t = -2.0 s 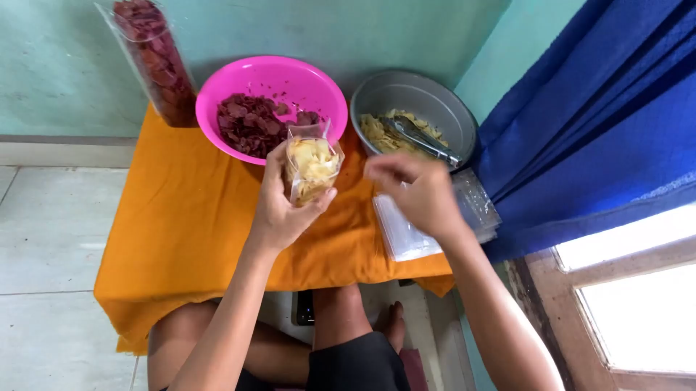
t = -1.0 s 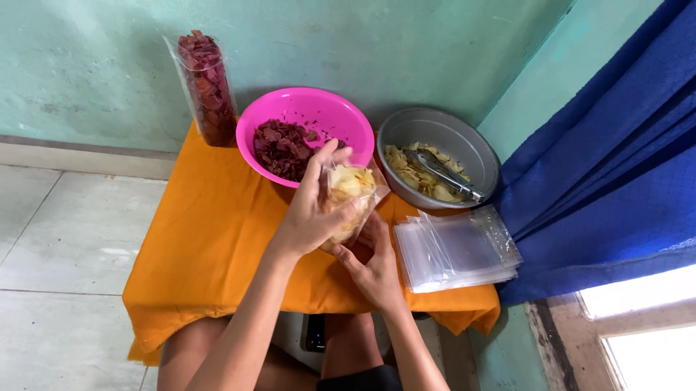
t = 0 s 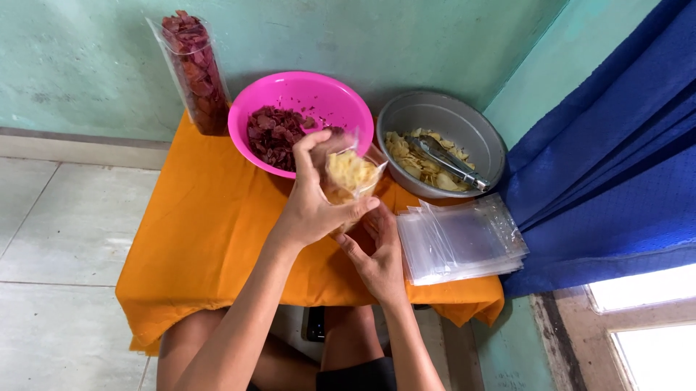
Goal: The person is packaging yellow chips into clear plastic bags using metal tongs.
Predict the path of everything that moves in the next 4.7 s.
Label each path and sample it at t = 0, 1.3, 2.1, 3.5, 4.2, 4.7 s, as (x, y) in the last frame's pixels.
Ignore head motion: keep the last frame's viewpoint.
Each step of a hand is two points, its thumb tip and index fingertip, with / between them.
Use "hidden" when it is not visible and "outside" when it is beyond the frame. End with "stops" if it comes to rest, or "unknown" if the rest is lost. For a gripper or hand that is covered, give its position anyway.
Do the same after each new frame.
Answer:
clear plastic bag of yellow chips: (350, 185) (355, 189) (369, 187) (361, 191) (366, 184) (377, 182)
left hand: (380, 207)/(333, 137) (377, 199)/(359, 145) (387, 208)/(343, 170) (391, 206)/(366, 147) (391, 206)/(360, 141) (369, 209)/(360, 151)
right hand: (334, 238)/(376, 196) (341, 233)/(375, 195) (335, 242)/(376, 197) (327, 239)/(377, 194) (343, 226)/(377, 170) (354, 214)/(385, 179)

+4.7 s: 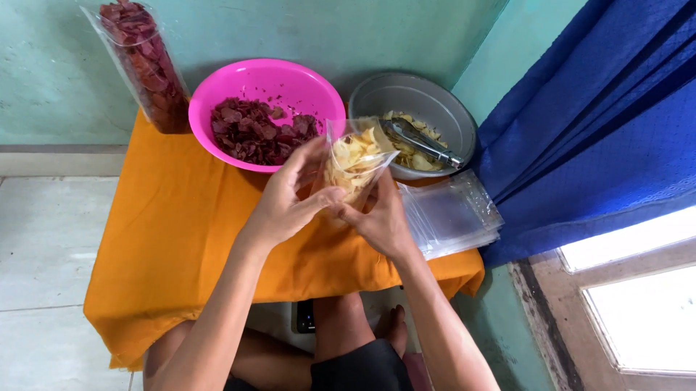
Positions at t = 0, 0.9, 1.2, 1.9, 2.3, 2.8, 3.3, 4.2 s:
clear plastic bag of yellow chips: (353, 167) (351, 170) (342, 165) (339, 168) (339, 172) (346, 177) (342, 173) (342, 163)
left hand: (348, 196)/(333, 137) (317, 204)/(315, 199) (306, 199)/(308, 189) (353, 176)/(338, 128) (375, 193)/(335, 122) (364, 193)/(327, 118) (378, 191)/(346, 132) (376, 177)/(340, 109)
right hand: (333, 202)/(361, 164) (320, 218)/(376, 166) (321, 209)/(354, 168) (313, 222)/(362, 165) (315, 217)/(358, 164) (315, 215)/(363, 163) (321, 217)/(369, 165) (326, 213)/(367, 162)

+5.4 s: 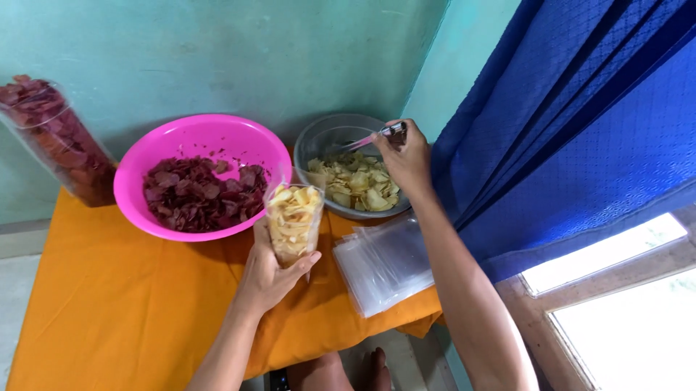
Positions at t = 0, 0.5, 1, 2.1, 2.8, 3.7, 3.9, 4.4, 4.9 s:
clear plastic bag of yellow chips: (294, 223) (289, 217) (296, 215) (304, 215) (306, 214) (297, 216) (299, 215) stops
metal tongs: (368, 139) (387, 135) (373, 144) (371, 145) (391, 127) (372, 143) (374, 144) (408, 119) (396, 145)
left hand: (323, 257)/(284, 216) (320, 250)/(281, 212) (301, 245)/(283, 210) (307, 240)/(288, 205) (310, 240)/(290, 203) (301, 242)/(282, 208) stops
right hand: (375, 136)/(387, 128) (405, 124)/(427, 121) (394, 130)/(406, 136) (385, 132)/(395, 134) (434, 102)/(440, 111) (393, 129)/(403, 132) (393, 131)/(403, 131) (450, 105)/(458, 110) (413, 132)/(427, 128)

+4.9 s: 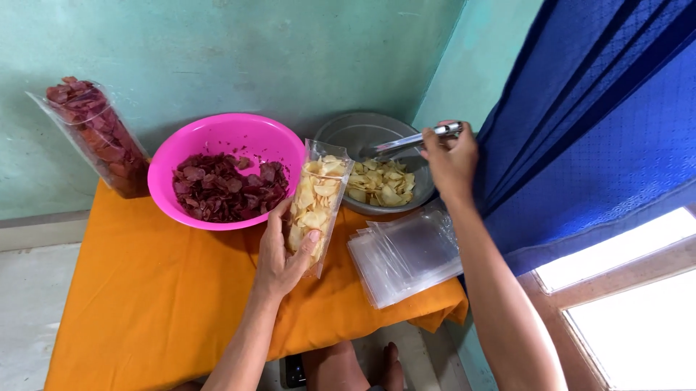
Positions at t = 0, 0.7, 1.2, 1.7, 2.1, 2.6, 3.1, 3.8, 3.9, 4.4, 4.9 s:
metal tongs: (409, 141) (405, 137) (408, 135) (413, 127) (404, 141) (408, 118) (392, 141) (409, 130) (402, 139) (396, 137) (398, 123)
right hand: (426, 129)/(440, 125) (425, 125)/(437, 122) (434, 123)/(444, 122) (437, 114)/(451, 113) (421, 129)/(434, 126) (451, 104)/(455, 102) (405, 132)/(417, 129) (432, 117)/(446, 116) (416, 126)/(432, 123) (417, 125)/(430, 125) (438, 100)/(446, 101)

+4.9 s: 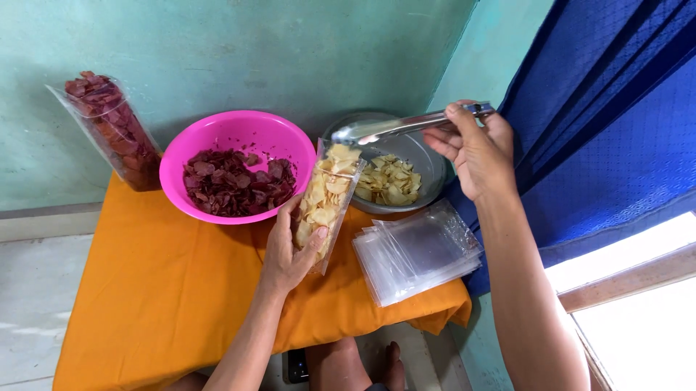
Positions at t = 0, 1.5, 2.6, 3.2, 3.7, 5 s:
clear plastic bag of yellow chips: (327, 201) (326, 201) (307, 234) (310, 231) (317, 228) (319, 221)
metal tongs: (409, 124) (420, 125) (377, 182) stops
left hand: (327, 229)/(306, 194) (327, 230)/(306, 195) (331, 256)/(279, 192) (333, 244)/(295, 181) (344, 244)/(318, 182) (338, 232)/(317, 176)
right hand: (449, 102)/(457, 103) (456, 112)/(465, 118) (389, 191)/(398, 179) (301, 277)/(337, 223) (294, 279)/(331, 225) (300, 275)/(334, 226)

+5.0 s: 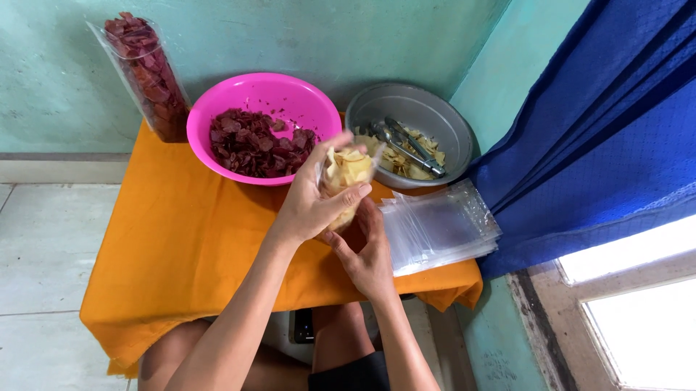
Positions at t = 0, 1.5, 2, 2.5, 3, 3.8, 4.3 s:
clear plastic bag of yellow chips: (347, 182) (335, 186) (333, 184) (335, 184) (336, 183) (344, 173) (305, 179)
metal tongs: (410, 148) (433, 109) (448, 101) (426, 107) (423, 110) (430, 80) (412, 139)
left hand: (368, 192)/(351, 136) (360, 220)/(349, 191) (359, 218)/(348, 189) (360, 218)/(349, 189) (362, 218)/(348, 183) (370, 209)/(343, 164) (329, 215)/(306, 165)
right hand: (323, 234)/(359, 192) (434, 114)/(449, 96) (464, 88)/(485, 81) (444, 94)/(462, 90) (445, 96)/(459, 96) (474, 56)/(486, 51) (434, 139)/(454, 126)

